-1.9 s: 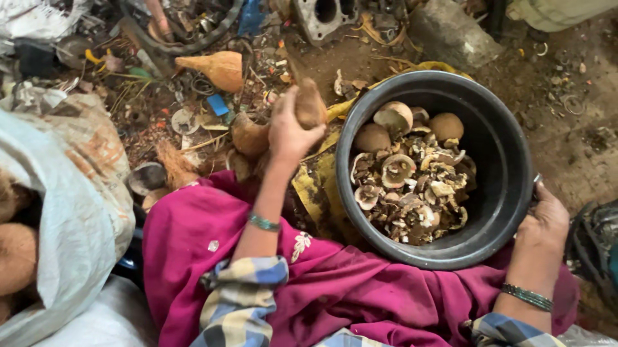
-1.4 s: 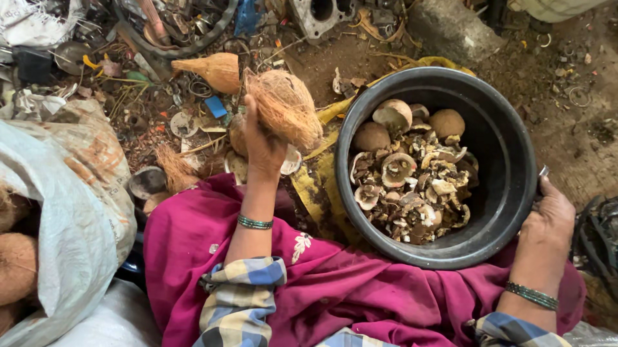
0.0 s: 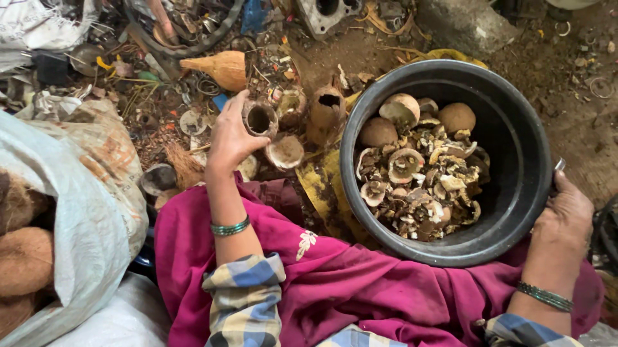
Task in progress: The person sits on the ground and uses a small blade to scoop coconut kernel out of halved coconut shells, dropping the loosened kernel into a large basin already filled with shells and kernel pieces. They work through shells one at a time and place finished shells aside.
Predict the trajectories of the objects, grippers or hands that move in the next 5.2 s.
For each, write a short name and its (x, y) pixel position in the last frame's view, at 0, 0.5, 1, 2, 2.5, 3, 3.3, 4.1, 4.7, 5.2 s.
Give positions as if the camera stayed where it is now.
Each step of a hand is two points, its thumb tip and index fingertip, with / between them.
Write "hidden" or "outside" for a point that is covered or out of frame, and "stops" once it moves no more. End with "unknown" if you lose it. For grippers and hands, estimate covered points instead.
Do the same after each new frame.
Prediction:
deep empty brown coconut shell: (259, 120) (272, 111) (326, 145) (316, 189) stops
smooth coconut half shell: hidden hidden (254, 127) (255, 119) (345, 124) (412, 180) (376, 194) (341, 174) (343, 179) (348, 180)
cup-shaped coconut kernel with brown skin: hidden hidden (254, 127) (255, 119) (344, 124) (412, 180) (376, 194) (342, 174) (346, 179) (409, 189)
small metal blade: (559, 168) (560, 167) (561, 165) outside (482, 145) (449, 177) (433, 176) (372, 225) (369, 225) hidden
left hand: (268, 141)/(246, 92) (278, 140)/(269, 88) (328, 174)/(333, 120) (236, 106)/(235, 103) (314, 132)/(308, 126) (352, 150)/(396, 149) (351, 155)/(389, 163) (297, 149)/(342, 145) (319, 149)/(330, 149) (323, 153)/(339, 151)
right hand: (562, 157)/(548, 149) (563, 161)/(550, 155) (562, 155)/(548, 150) (603, 167)/outside (462, 169)/(461, 151) (433, 185)/(424, 172) (423, 200)/(420, 179) (403, 235)/(387, 218) (407, 235)/(388, 218) (416, 216)/(406, 206)

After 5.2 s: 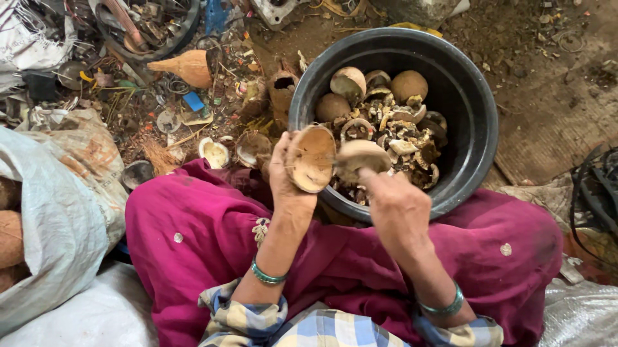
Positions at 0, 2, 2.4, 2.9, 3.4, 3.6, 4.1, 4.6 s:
cup-shaped coconut kernel with brown skin: (363, 159) (361, 145) (361, 145) (360, 149) (393, 73) stops
hairy coconut half with white flesh: (213, 153) (213, 153) (213, 153) (213, 153) (213, 153) (213, 153) (221, 159) (190, 123)
small metal blade: hidden (426, 131) (429, 138) (369, 130) (506, 95) (489, 101) (465, 111) (465, 111)
right hand: (375, 185)/(364, 176) (436, 143)/(444, 136) (427, 148)/(439, 136) (373, 136)/(385, 129) (495, 112)/(503, 108) (482, 119)/(494, 120) (458, 125)/(472, 123) (460, 124)/(471, 122)

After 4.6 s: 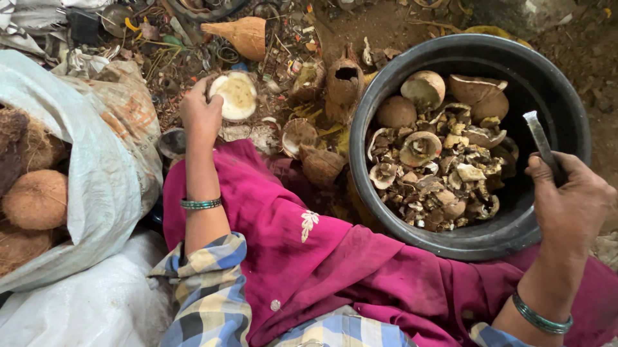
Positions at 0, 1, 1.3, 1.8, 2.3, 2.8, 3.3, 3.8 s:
hairy coconut half with white flesh: (235, 96) (259, 95) (257, 97) (259, 96) (407, 129) (468, 130) (397, 154) (393, 149)
small metal blade: (542, 144) (536, 143) (536, 142) (534, 143) (489, 153) (528, 135) (449, 146) (500, 150)
left hand: (218, 94)/(213, 73) (242, 92)/(237, 70) (241, 91)/(233, 74) (243, 91)/(235, 73) (388, 117)/(397, 71) (461, 112)/(451, 64) (350, 119)/(404, 111) (369, 114)/(388, 111)
right hand: (532, 157)/(545, 156) (528, 156)/(541, 158) (529, 160)/(539, 158) (528, 160)/(536, 157) (479, 174)/(468, 155) (504, 155)/(492, 144) (433, 170)/(427, 147) (512, 173)/(514, 158)

